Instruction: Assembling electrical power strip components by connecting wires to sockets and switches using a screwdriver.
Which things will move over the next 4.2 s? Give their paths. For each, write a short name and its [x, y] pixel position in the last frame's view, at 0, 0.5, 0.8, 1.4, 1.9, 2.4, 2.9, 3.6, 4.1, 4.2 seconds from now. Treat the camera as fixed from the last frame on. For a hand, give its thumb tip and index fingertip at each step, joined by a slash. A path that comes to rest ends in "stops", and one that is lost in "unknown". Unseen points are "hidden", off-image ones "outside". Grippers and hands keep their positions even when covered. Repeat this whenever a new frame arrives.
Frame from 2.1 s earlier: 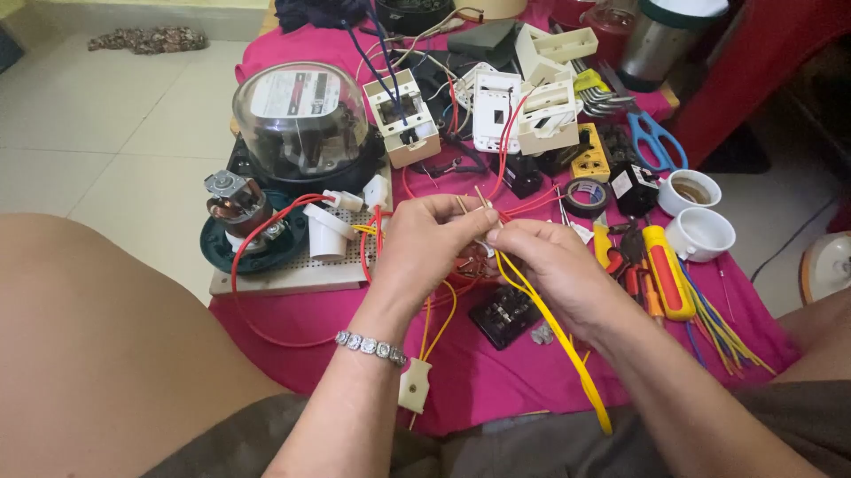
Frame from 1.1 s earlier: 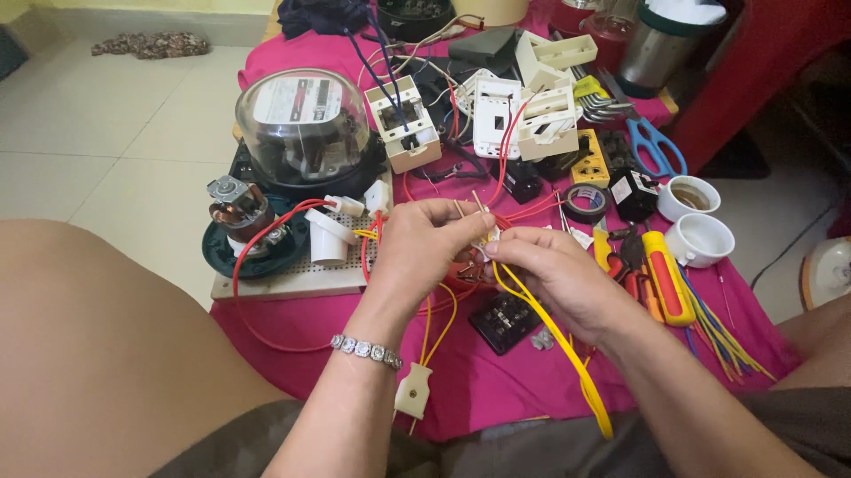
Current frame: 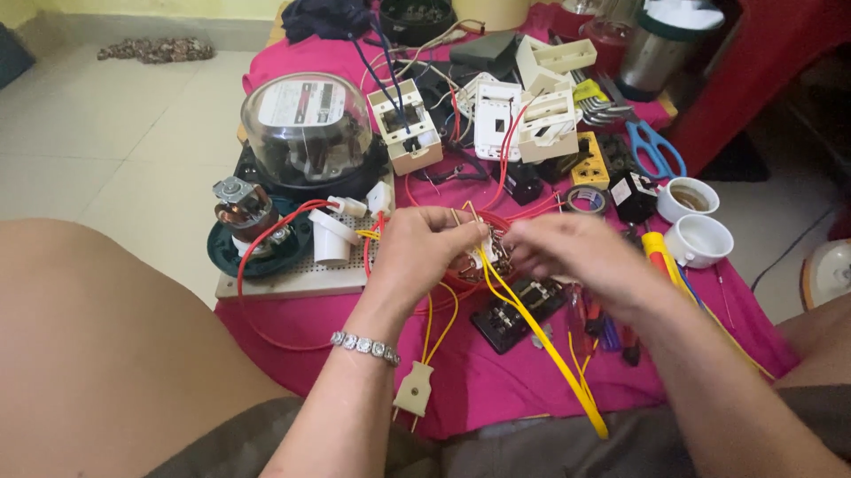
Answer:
white plug body with yellow wires: [481, 247] [446, 258] [441, 257] [440, 260] [441, 257] [460, 249] [467, 249] stops
small metal screw: hidden hidden hidden hidden hidden [489, 237] [497, 247] [471, 255] stops
left hand: [483, 234]/[473, 227] [452, 245]/[442, 242] [446, 243]/[436, 244] [441, 244]/[433, 244] [442, 242]/[435, 245] [459, 237]/[452, 241] [463, 240]/[457, 235] [471, 239]/[464, 233] stops
right hand: [517, 225]/[509, 247] [530, 255]/[527, 247] [511, 249]/[504, 242] [476, 236]/[465, 233] [462, 237]/[459, 234] [495, 239]/[497, 233] [499, 245]/[496, 231] [474, 258]/[472, 242] [476, 257]/[476, 240] [477, 256]/[485, 237]

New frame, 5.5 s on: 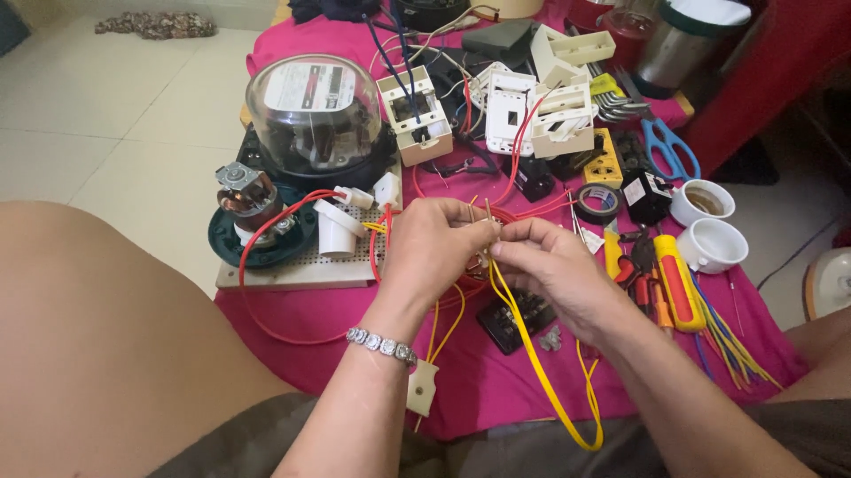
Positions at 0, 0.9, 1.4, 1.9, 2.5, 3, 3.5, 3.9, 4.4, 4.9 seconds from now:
white plug body with yellow wires: [491, 244] [500, 222] [501, 224] [435, 223] [441, 234] [456, 243] [487, 264] [484, 258] [480, 235] [479, 231]
white plug cover: [571, 269] [571, 269] [571, 269] [571, 269] [571, 269] [571, 269] [576, 273] [567, 243] [542, 219] [541, 199]
left hand: [495, 238]/[487, 229] [504, 216]/[497, 206] [502, 211]/[495, 200] [434, 210]/[425, 207] [439, 220]/[432, 219] [458, 229]/[451, 227] [489, 245]/[486, 249] [485, 242]/[486, 242] [492, 238]/[487, 217] [487, 233]/[481, 207]
right hand: [490, 245]/[494, 235] [504, 233]/[497, 242] [497, 231]/[492, 236] [512, 236]/[511, 227] [469, 236]/[466, 236] [523, 225]/[523, 220] [590, 270]/[592, 268] [582, 243]/[580, 247] [554, 229]/[553, 219] [539, 210]/[536, 190]

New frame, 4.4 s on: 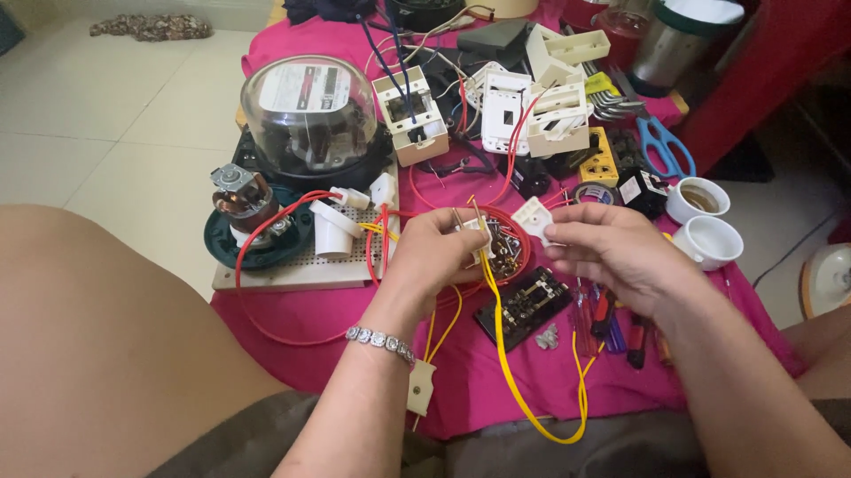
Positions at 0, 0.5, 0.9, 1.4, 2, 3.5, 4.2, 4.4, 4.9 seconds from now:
white plug body with yellow wires: [476, 235] [475, 231] [476, 221] [473, 226] [471, 213] [483, 210] [490, 210] stops
white plug cover: [535, 219] [531, 198] [518, 203] [518, 207] [511, 205] [518, 220] [520, 210] stops
left hand: [488, 239]/[483, 218] [483, 234]/[477, 208] [486, 227]/[473, 214] [488, 252]/[476, 222] [477, 239]/[470, 214] [485, 236]/[481, 208] [491, 237]/[481, 201] stops
right hand: [549, 229]/[548, 219] [534, 210]/[531, 191] [535, 206]/[539, 188] [522, 216]/[529, 195] [519, 224]/[519, 198] [515, 213]/[517, 198] [531, 203]/[531, 199] [526, 207]/[526, 203] [527, 204]/[534, 199]

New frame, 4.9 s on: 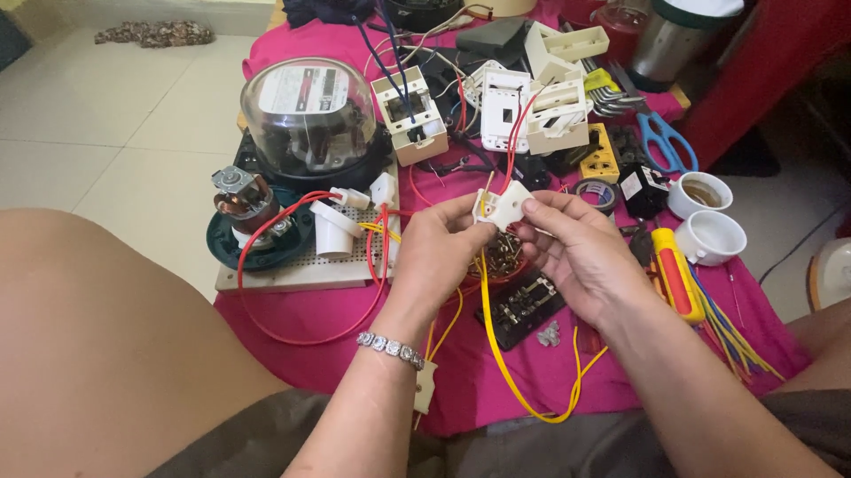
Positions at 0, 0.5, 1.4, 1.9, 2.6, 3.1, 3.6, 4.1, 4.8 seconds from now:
white plug body with yellow wires: [487, 207] [503, 215] [506, 207] [507, 212] [499, 206] [513, 206] [416, 176] [414, 187] [421, 191]
white plug cover: [509, 206] [506, 212] [507, 203] [508, 210] [500, 203] [515, 202] [418, 174] [415, 185] [422, 189]
left hand: [496, 235]/[482, 201] [510, 249]/[494, 198] [509, 232]/[498, 188] [518, 233]/[509, 201] [501, 225]/[491, 193] [522, 229]/[494, 179] [415, 189]/[399, 182] [413, 200]/[399, 189] [418, 204]/[406, 193]
right hand: [523, 201]/[530, 197] [518, 205]/[528, 197] [512, 204]/[516, 190] [519, 202]/[515, 205] [524, 197]/[516, 202] [535, 193]/[530, 195] [514, 208]/[518, 198] [459, 232]/[459, 230] [464, 238]/[463, 237]

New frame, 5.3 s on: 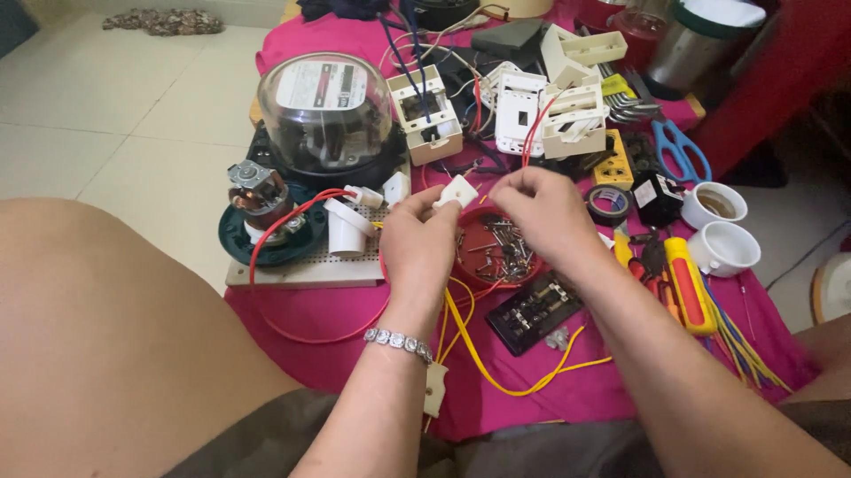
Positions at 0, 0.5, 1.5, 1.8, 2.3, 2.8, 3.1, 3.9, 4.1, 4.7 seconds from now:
white plug body with yellow wires: [457, 195] [481, 208] [491, 205] [488, 203] [449, 196] [452, 192] stops
white plug cover: [459, 193] [482, 206] [491, 202] [488, 201] [449, 196] [452, 192] stops
left hand: [458, 209]/[446, 196] [479, 224]/[471, 205] [497, 223]/[490, 189] [485, 223]/[489, 196] [451, 199]/[442, 205] [455, 200]/[442, 202] stops
right hand: [498, 202]/[494, 198] [498, 211]/[507, 197] [506, 192]/[510, 187] [502, 185]/[508, 186] [553, 245]/[543, 239] [558, 249]/[527, 245] [559, 244]/[524, 245] [556, 231]/[516, 224] [551, 230]/[508, 219] [524, 235]/[491, 226]

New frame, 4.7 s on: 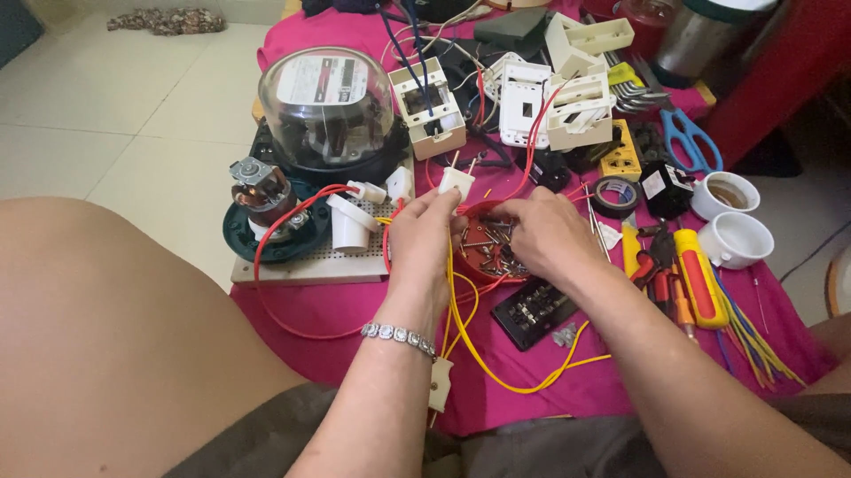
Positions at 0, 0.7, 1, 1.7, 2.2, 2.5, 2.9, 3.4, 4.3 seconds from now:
right hand: [526, 227]/[493, 219] [507, 212]/[503, 205] [530, 208]/[521, 199] [496, 231]/[490, 229] [494, 230]/[486, 230] [495, 234]/[488, 237] [496, 233]/[492, 238] [504, 219]/[505, 211] [505, 222]/[499, 219]

